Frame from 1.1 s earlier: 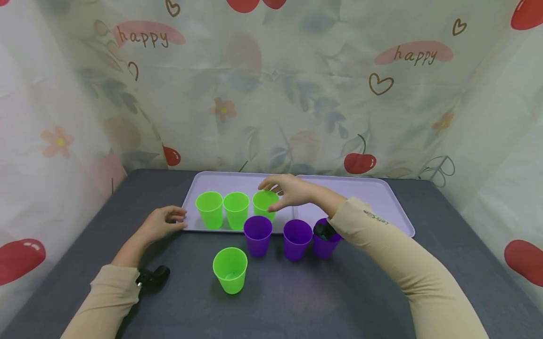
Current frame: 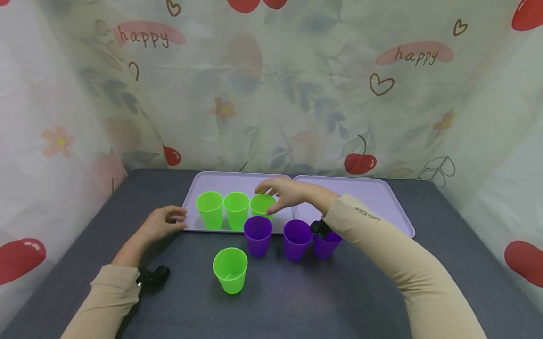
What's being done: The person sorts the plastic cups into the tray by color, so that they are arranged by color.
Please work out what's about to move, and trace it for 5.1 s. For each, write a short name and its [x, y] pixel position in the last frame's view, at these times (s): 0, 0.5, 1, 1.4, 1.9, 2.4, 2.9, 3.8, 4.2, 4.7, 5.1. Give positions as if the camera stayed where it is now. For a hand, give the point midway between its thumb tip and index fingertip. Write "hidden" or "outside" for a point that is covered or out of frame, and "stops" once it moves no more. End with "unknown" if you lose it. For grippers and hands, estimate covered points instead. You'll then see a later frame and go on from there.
green plastic cup: [231, 270] [231, 270] [231, 270] [231, 270] [231, 270] [231, 270] [231, 270] [231, 269] [237, 267] [249, 259] [262, 250]
right hand: [262, 202] [264, 198] [273, 200] [275, 215] [262, 245] [249, 258] [237, 261] [230, 259] [236, 256] [248, 250] [263, 241]

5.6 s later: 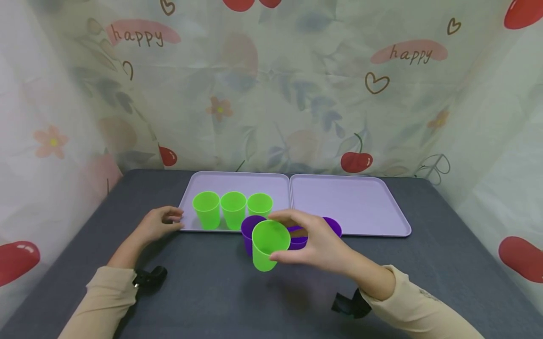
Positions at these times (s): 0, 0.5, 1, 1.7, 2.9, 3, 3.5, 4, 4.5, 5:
green plastic cup: [270, 245] [284, 231] [296, 217] [302, 202] [292, 192] [291, 193] [288, 198] [288, 202] [287, 207] [285, 210]
right hand: [270, 235] [285, 223] [298, 209] [304, 195] [294, 183] [292, 184] [289, 187] [285, 192] [286, 198] [284, 201]

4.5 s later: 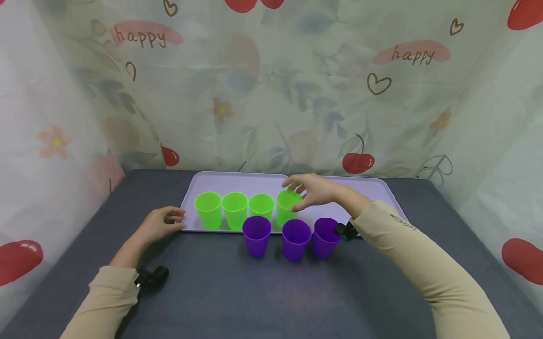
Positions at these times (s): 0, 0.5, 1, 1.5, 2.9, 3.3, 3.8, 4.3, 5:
right hand: [287, 198] [286, 201] [289, 195] [310, 190] [400, 225] [396, 227] stops

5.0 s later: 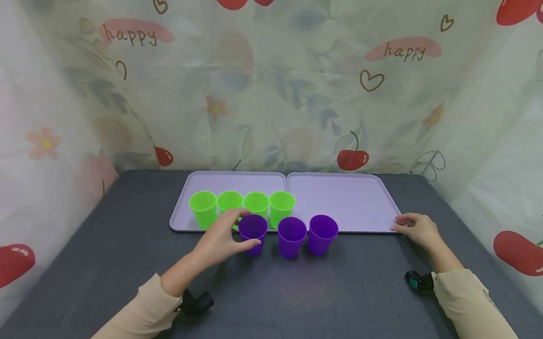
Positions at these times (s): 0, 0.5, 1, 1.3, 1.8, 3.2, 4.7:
purple plastic cup: [252, 234] [252, 233] [253, 225] [257, 215] [265, 196] [299, 179] [309, 205]
left hand: [256, 224] [256, 223] [257, 217] [260, 206] [267, 190] [298, 173] [309, 201]

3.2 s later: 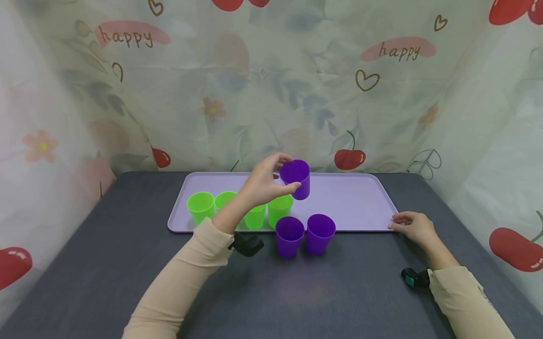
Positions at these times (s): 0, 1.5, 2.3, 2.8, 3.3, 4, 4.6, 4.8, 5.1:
purple plastic cup: [296, 179] [306, 204] stops
left hand: [295, 173] [306, 201] [303, 194] [296, 211] [292, 226] [291, 227] [291, 226] [291, 224] [290, 221]

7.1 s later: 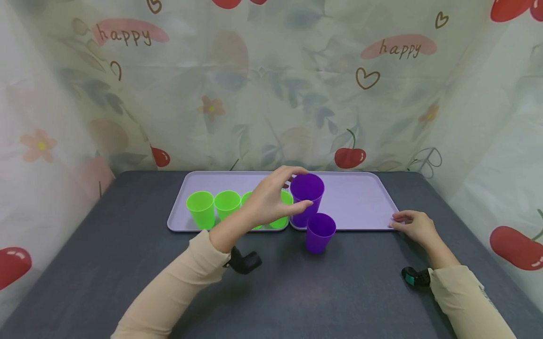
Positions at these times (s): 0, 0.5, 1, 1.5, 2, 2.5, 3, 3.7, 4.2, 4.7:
purple plastic cup: [307, 192] [318, 185] [329, 188] [333, 193] [333, 200] [333, 204] stops
left hand: [307, 188] [317, 180] [327, 184] [332, 189] [334, 195] [333, 199] [332, 199] [330, 195] [321, 207] [311, 222]

